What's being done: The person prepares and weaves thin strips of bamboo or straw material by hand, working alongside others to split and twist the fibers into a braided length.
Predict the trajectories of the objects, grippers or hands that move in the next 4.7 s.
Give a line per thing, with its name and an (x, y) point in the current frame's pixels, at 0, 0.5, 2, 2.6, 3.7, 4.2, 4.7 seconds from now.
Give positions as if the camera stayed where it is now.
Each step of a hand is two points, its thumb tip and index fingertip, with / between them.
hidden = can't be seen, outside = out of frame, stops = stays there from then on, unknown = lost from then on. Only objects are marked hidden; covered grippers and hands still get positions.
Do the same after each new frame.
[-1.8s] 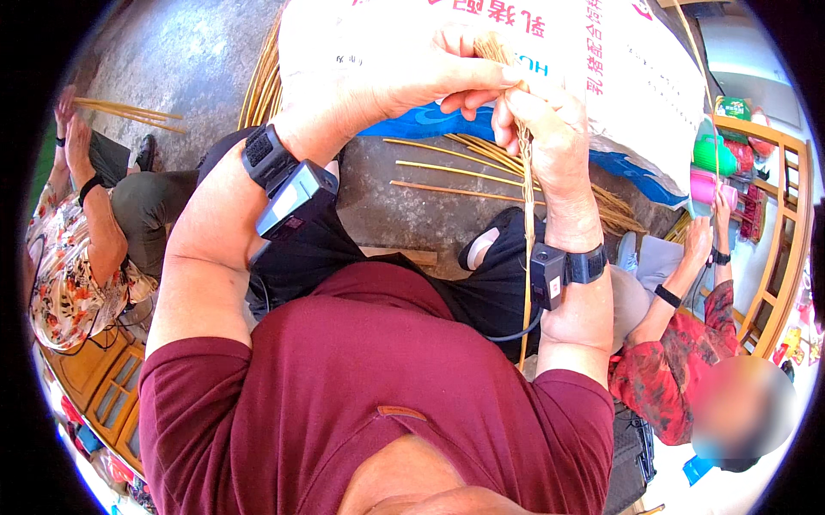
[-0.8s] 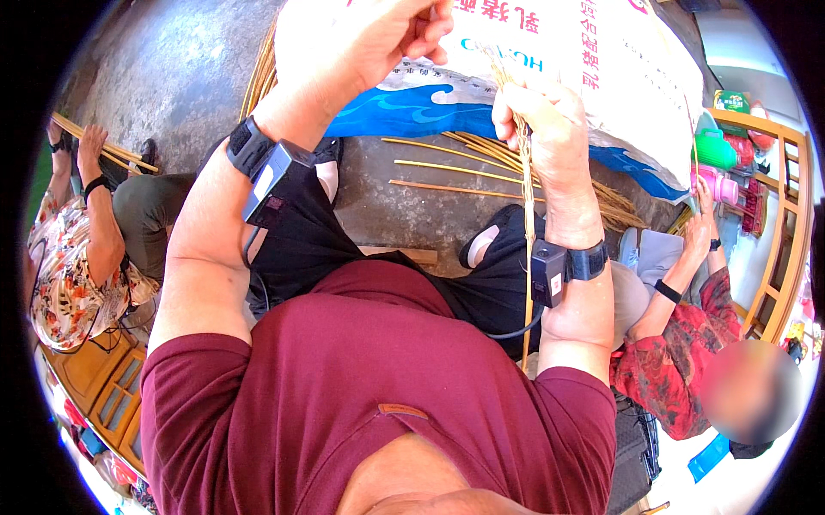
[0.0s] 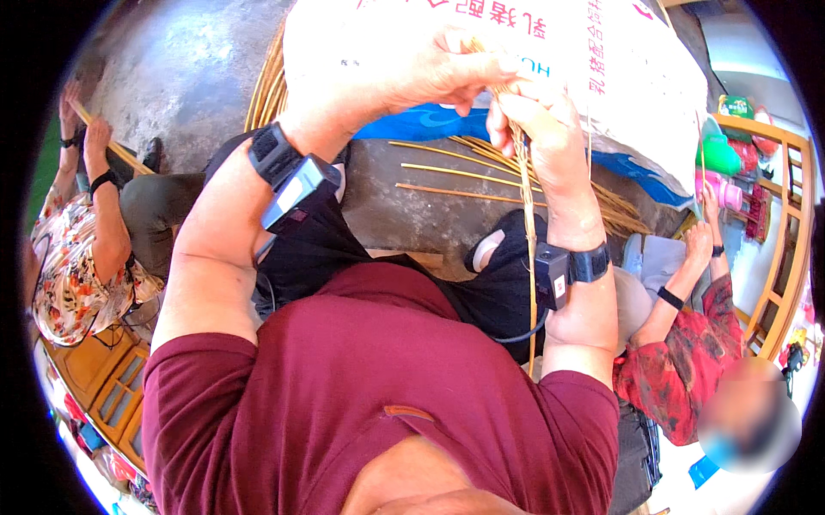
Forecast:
straw stalk with braided tip: (526, 180) (537, 180) (532, 160) (537, 164) (530, 178) (509, 187) (514, 188)
left hand: (517, 68)/(505, 93) (486, 29)/(492, 60) (512, 57)/(517, 83) (511, 51)/(537, 81) (467, 23)/(512, 46) (503, 41)/(545, 54) (508, 44)/(548, 57)
right hand: (505, 98)/(492, 120) (531, 90)/(523, 116) (528, 63)/(515, 87) (530, 65)/(521, 88) (518, 65)/(507, 88) (496, 68)/(477, 94) (501, 65)/(483, 85)

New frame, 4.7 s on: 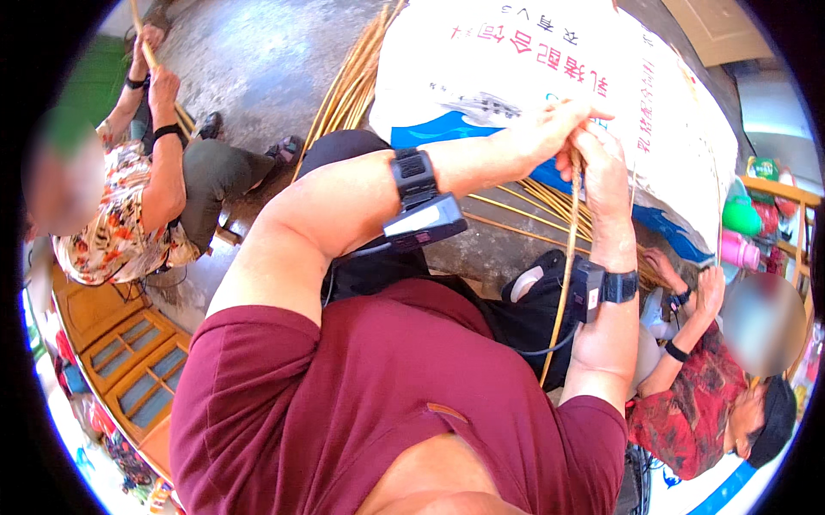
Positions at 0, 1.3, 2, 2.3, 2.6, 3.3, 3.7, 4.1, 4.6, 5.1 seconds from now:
straw stalk with braided tip: (574, 225) (599, 228) (601, 229) (600, 233) (606, 228) (612, 224) (613, 223) (607, 226) stops
left hand: (587, 107)/(612, 121) (605, 141)/(577, 149) (612, 134)/(587, 150) (615, 127)/(595, 148) (592, 79)/(587, 126) (598, 81)/(580, 100) (606, 109)/(600, 138) (607, 129)/(594, 151) (602, 118)/(590, 141) (603, 79)/(603, 113)
right hand: (577, 123)/(559, 136) (601, 149)/(589, 166) (608, 146)/(596, 164) (607, 146)/(593, 161) (612, 140)/(598, 159) (614, 149)/(604, 169) (616, 155)/(605, 174) (615, 151)/(597, 167) (621, 146)/(594, 159) (608, 150)/(595, 167)

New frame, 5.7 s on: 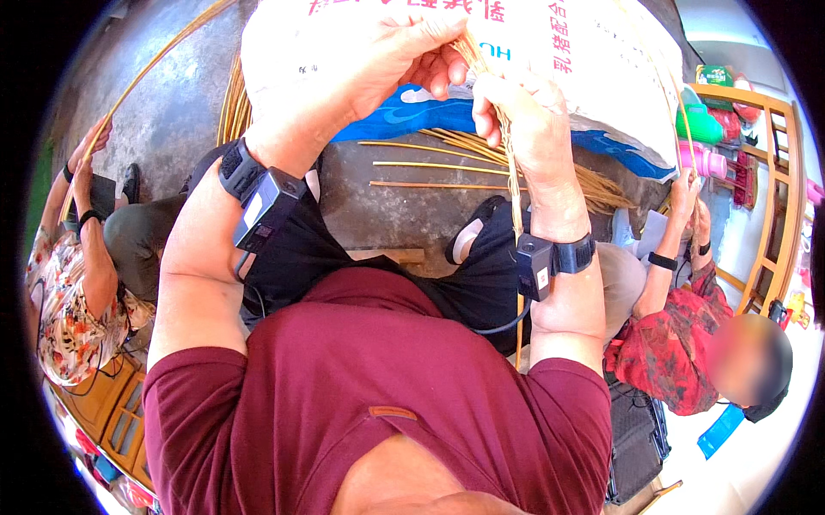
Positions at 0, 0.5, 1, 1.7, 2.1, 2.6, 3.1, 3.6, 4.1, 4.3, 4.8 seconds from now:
left hand: (466, 21)/(471, 52) (476, 47)/(474, 64) (462, 49)/(463, 67) (461, 13)/(465, 33) (487, 31)/(483, 53) (484, 42)/(487, 58) (483, 47)/(489, 59) (482, 52)/(487, 59) (477, 53)/(481, 59) (484, 56)/(487, 60) outside/(446, 8)
right hand: (489, 79)/(478, 108) (497, 72)/(482, 98) (494, 68)/(480, 99) (505, 69)/(491, 97) (500, 74)/(489, 99) (509, 67)/(495, 93) (501, 71)/(486, 91) (500, 73)/(487, 93) (496, 73)/(482, 92) (497, 78)/(484, 100) (495, 84)/(485, 107)

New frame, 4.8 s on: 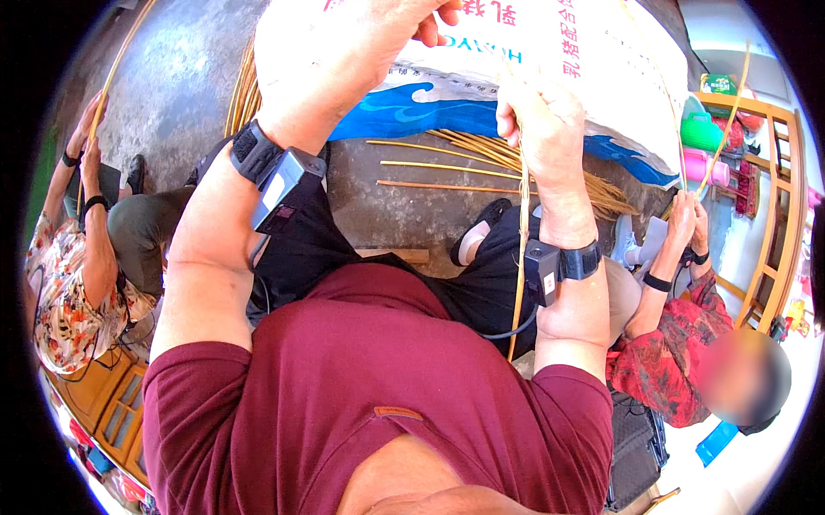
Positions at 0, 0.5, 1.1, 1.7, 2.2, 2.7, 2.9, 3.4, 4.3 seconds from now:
straw stalk with braided tip: (525, 174) (526, 168) (543, 158) (516, 145) (505, 151) (494, 160) (471, 171) (449, 179) (587, 228)
left hand: outside/(461, 4) (493, 45)/(500, 48) (491, 26)/(494, 47) (516, 103)/(521, 108) (515, 117)/(501, 125) (472, 49)/(478, 64) (472, 60)/(472, 76) (449, 24)/(449, 43) (492, 170)/(490, 171)
right hand: (508, 82)/(498, 105) (508, 80)/(497, 107) (545, 56)/(522, 82) (528, 39)/(492, 54) (512, 67)/(499, 74) (496, 81)/(490, 91) (471, 94)/(471, 108) (439, 122)/(439, 135) (576, 53)/(554, 68)

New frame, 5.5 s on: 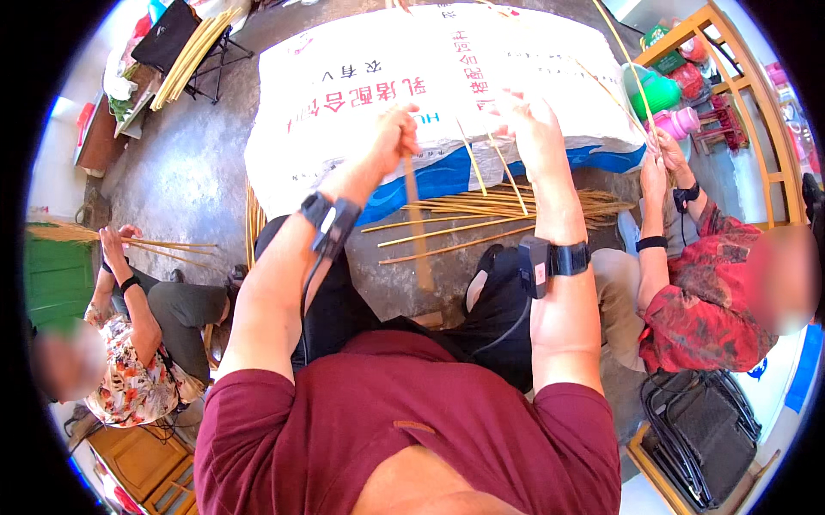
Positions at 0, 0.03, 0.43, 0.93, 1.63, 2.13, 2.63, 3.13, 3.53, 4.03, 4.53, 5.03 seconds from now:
straw stalk with braided tip: (407, 154) (395, 147) (419, 123) (440, 151) stops
long yellow straw stalk: (470, 227) (470, 227) (470, 227) (470, 227) (470, 227) (470, 227) (476, 230) (520, 224) (481, 217) (481, 154) (471, 162) (474, 274)
left hand: (408, 104)/(417, 110) (401, 104)/(409, 108) (422, 92)/(417, 90) (417, 97)/(414, 89) (394, 231)/(398, 235) (397, 249)/(397, 246) (405, 249)/(407, 243) (373, 279)/(375, 277) (379, 301)/(376, 305) (443, 291)/(444, 295) (282, 216)/(333, 153) (386, 189)/(412, 186)
right hand: (501, 93)/(496, 87) (499, 100)/(495, 95) (495, 142)/(480, 145) (514, 117)/(495, 122) (489, 115)/(471, 122) (413, 280)/(415, 272) (396, 286)/(405, 272) (396, 262)/(402, 253) (488, 192)/(490, 198) (563, 169)/(598, 131) (512, 378)/(509, 363) (444, 288)/(445, 271)

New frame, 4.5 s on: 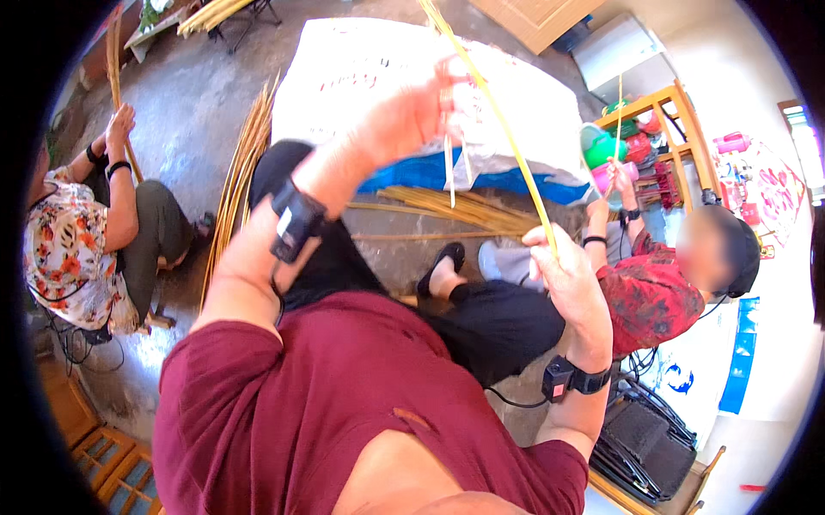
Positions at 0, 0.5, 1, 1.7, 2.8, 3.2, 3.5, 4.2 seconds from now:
long yellow straw stalk: (505, 129) (482, 210) (449, 154) (446, 147) (447, 148) (454, 149) stops
left hand: (451, 85)/(481, 75) (457, 123)/(470, 129) (433, 85)/(442, 88) (430, 95)/(431, 102) (430, 101)/(430, 106) (427, 94)/(432, 95) (434, 88)/(436, 89) (428, 92)/(429, 98)
right hand: (537, 247)/(531, 242) (486, 190)/(479, 188) (438, 107)/(429, 124) (441, 114)/(430, 129) (436, 118)/(432, 130) (442, 112)/(436, 125) (446, 109)/(436, 125) (440, 104)/(429, 127)

